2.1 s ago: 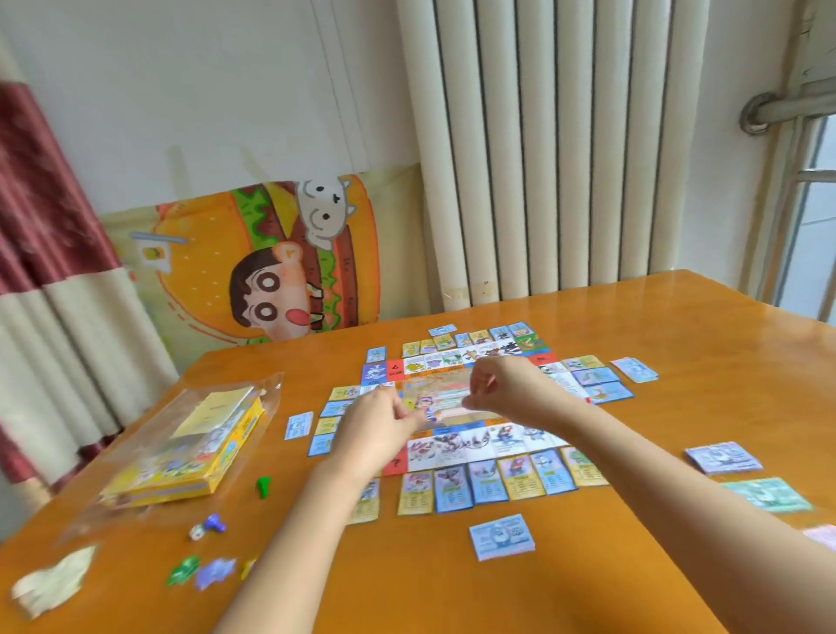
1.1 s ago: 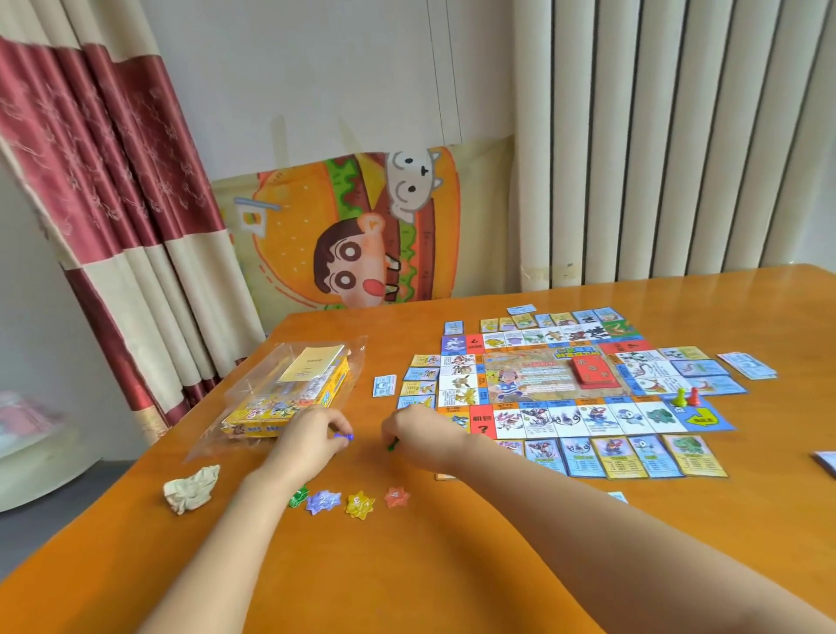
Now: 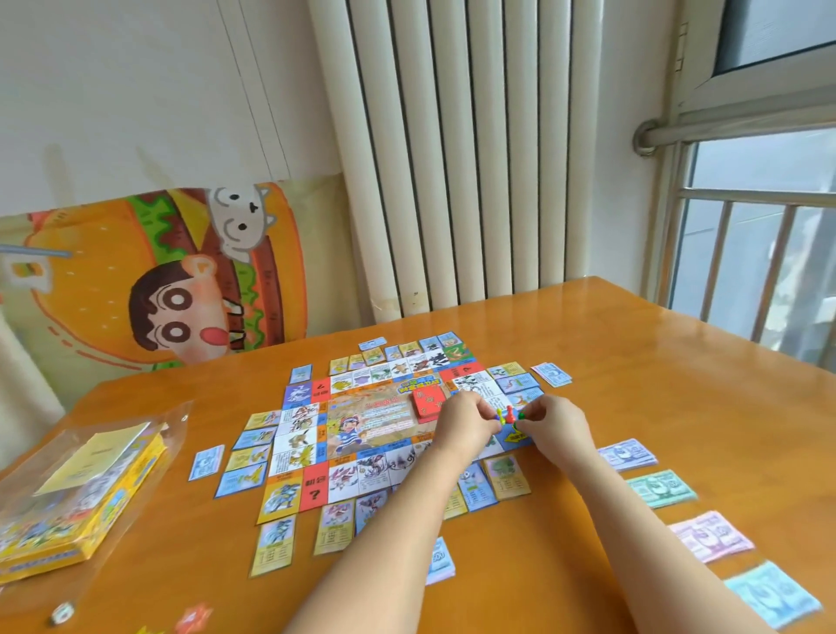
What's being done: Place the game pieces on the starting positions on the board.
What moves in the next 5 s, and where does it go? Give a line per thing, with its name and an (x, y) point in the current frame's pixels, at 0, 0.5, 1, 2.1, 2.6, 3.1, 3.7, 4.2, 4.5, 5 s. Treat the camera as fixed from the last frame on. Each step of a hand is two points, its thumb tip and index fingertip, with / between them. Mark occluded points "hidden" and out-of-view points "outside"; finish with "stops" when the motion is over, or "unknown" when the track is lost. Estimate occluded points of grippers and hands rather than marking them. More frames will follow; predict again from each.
left hand: (497, 425)/(493, 421) (503, 428)/(493, 418) (499, 421)/(493, 417) (81, 604)/(70, 599) (249, 516)/(236, 514) (405, 444)/(405, 447) (387, 455)/(408, 450) (393, 449)/(406, 451) (364, 446)/(359, 474) (110, 551)/(109, 570)
right hand: (518, 422)/(525, 420) (521, 425)/(521, 415) (524, 417)/(528, 408) (283, 603)/(262, 612) (266, 540)/(265, 516) (440, 414)/(446, 416) (510, 438)/(519, 434) (508, 430)/(514, 425) (408, 444)/(435, 452) (203, 549)/(222, 525)

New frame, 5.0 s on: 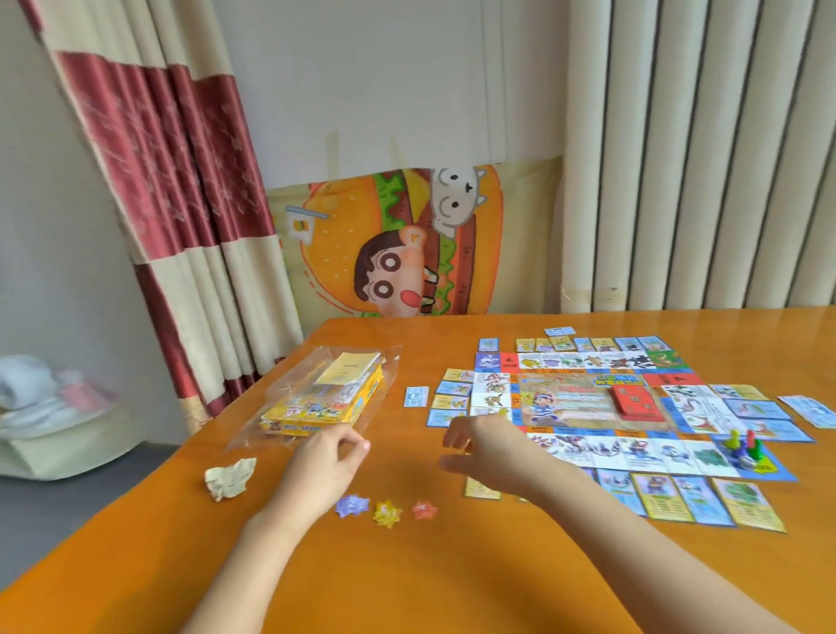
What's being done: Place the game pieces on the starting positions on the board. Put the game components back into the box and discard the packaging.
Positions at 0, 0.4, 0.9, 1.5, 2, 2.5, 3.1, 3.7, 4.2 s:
yellow game box: (324, 405) (324, 405) (324, 405) (324, 405) (324, 405) (324, 405) (324, 405) (338, 396) (335, 357)
clear plastic tray with yellow booklet: (340, 373) (340, 373) (340, 373) (348, 374) (346, 356) (346, 384) (424, 328) (459, 333) (518, 302)
left hand: (375, 436)/(371, 449) (289, 436)/(290, 422) (344, 375)/(321, 359) (341, 387)/(340, 377) (331, 354)/(317, 365) (339, 385)/(352, 366) (358, 326)/(336, 339) (381, 390)/(319, 362) (371, 386)/(341, 297)
right hand: (440, 458)/(448, 445) (387, 451)/(400, 447) (367, 435)/(379, 432) (356, 370)/(370, 390) (360, 361)/(365, 365) (350, 335)/(392, 293) (431, 330)/(443, 331) (465, 336)/(478, 335) (523, 306)/(535, 308)

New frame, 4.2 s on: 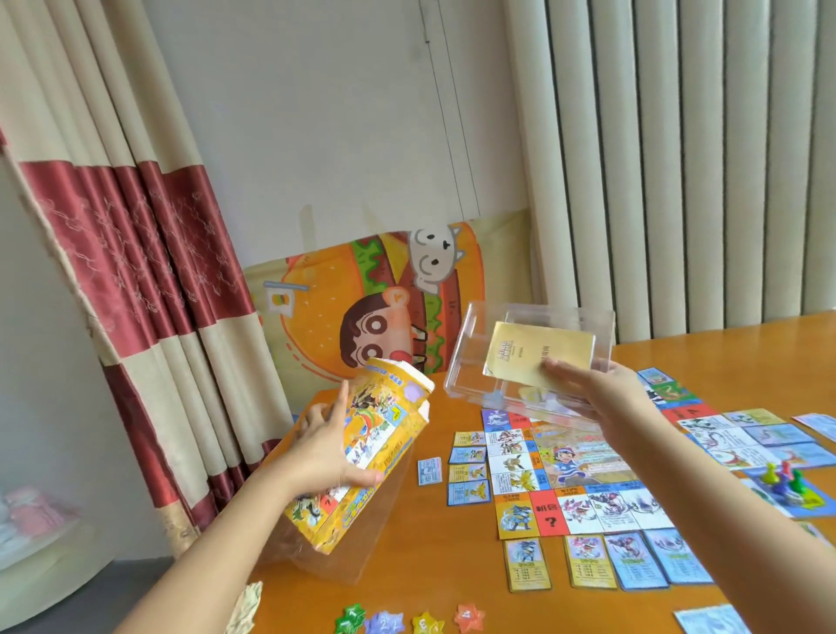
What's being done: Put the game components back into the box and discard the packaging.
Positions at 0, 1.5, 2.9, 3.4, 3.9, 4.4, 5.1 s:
yellow game box: (350, 451) outside outside hidden hidden hidden (587, 535)
clear plastic tray with yellow booklet: (533, 358) (573, 541) (591, 466) (624, 479) (630, 478) (623, 453) (667, 406)
left hand: (388, 473)/(342, 376) outside/(306, 504) outside/(367, 457) outside/(403, 467) outside/(446, 468) outside/(466, 443) (358, 440)/(363, 433)
right hand: (540, 363)/(550, 361) (610, 536)/(573, 445) (606, 473)/(590, 412) (651, 496)/(591, 425) (631, 504)/(594, 454) (594, 472)/(577, 428) (635, 393)/(611, 370)

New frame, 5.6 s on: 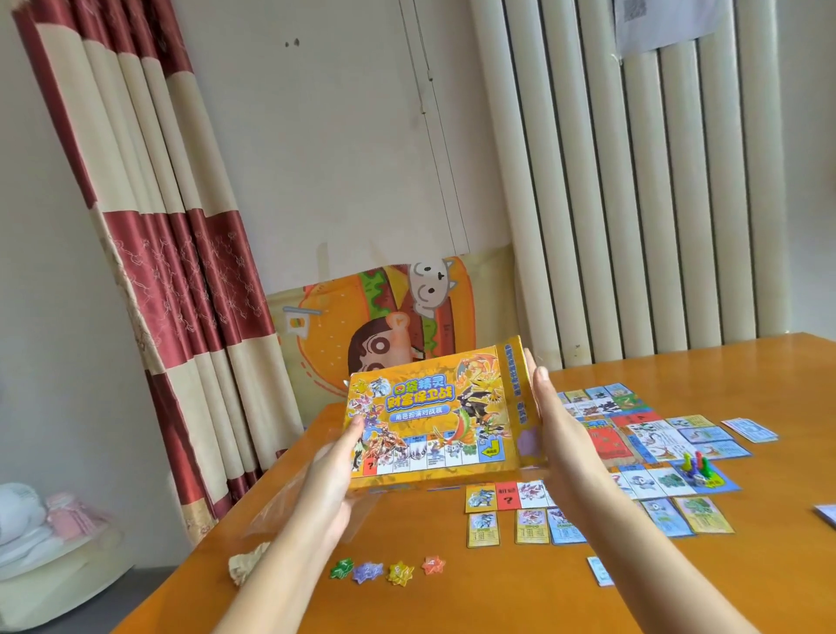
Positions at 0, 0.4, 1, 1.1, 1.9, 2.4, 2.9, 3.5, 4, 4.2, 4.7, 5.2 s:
yellow game box: (440, 416) (429, 395) (434, 411) (432, 428) (499, 464) (533, 538) (547, 548) (548, 574) (542, 581) (539, 586) (536, 626) (532, 603)
left hand: (367, 409)/(373, 423) (354, 409)/(360, 414) (382, 423)/(376, 432) (393, 447)/(400, 457) (429, 474)/(464, 488) (476, 508)/(427, 407) (464, 490)/(467, 452) (481, 481)/(467, 449) (468, 467)/(452, 464) (477, 465)/(464, 442) (471, 487)/(476, 469) (456, 497)/(463, 477)
right hand: (530, 363)/(503, 358) (482, 394)/(486, 412) (483, 400)/(499, 435) (484, 415)/(472, 385) (556, 395)/(565, 367) (553, 427)/(586, 368) (569, 432)/(562, 390) (559, 438)/(562, 441) (543, 452)/(535, 422) (541, 458)/(521, 434) (548, 495)/(520, 465) (541, 503)/(511, 473)

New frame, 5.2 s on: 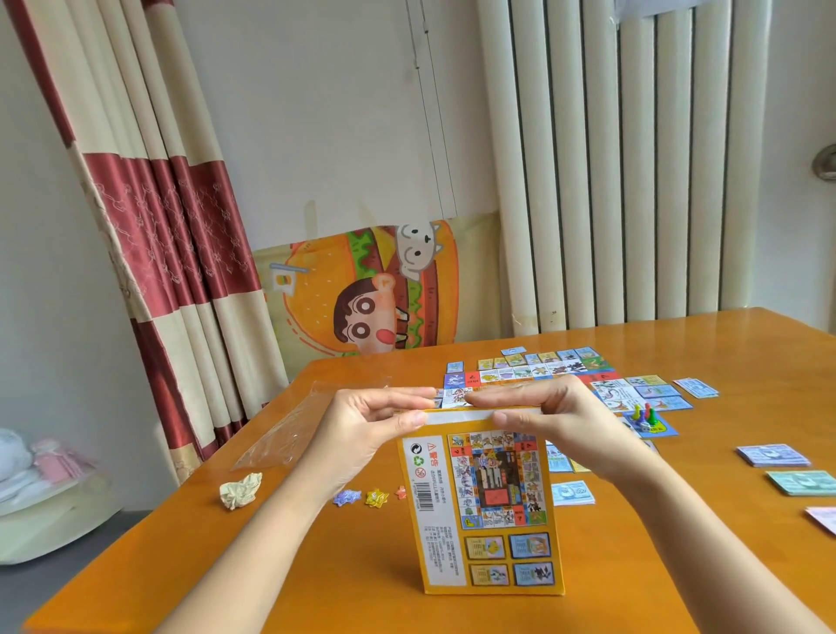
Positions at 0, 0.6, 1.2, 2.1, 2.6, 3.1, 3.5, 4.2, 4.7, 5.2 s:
yellow game box: (483, 501) (478, 502) (475, 500) (297, 404) (178, 418) (223, 459) (272, 444) stops
clear plastic bag: (294, 429) (294, 429) (294, 429) (294, 429) (294, 429) (253, 348) (232, 340) (12, 553) outside outside
crumpled tissue: (240, 492) (240, 492) (240, 492) (240, 492) (228, 480) (265, 353) (251, 347) (134, 595) outside hidden
left hand: (425, 419)/(433, 404) (416, 432)/(423, 420) (414, 460)/(399, 427) (244, 460)/(237, 435) (143, 469)/(135, 452) (205, 496)/(199, 460) (274, 461)/(268, 438) (60, 538)/(76, 520) outside outside
right hand: (497, 422)/(475, 400) (497, 436)/(473, 412) (450, 418)/(427, 409) (339, 348)/(325, 318) (223, 500)/(242, 455) (301, 367)/(290, 360) (288, 350)/(279, 346) (62, 510)/(47, 532) outside outside

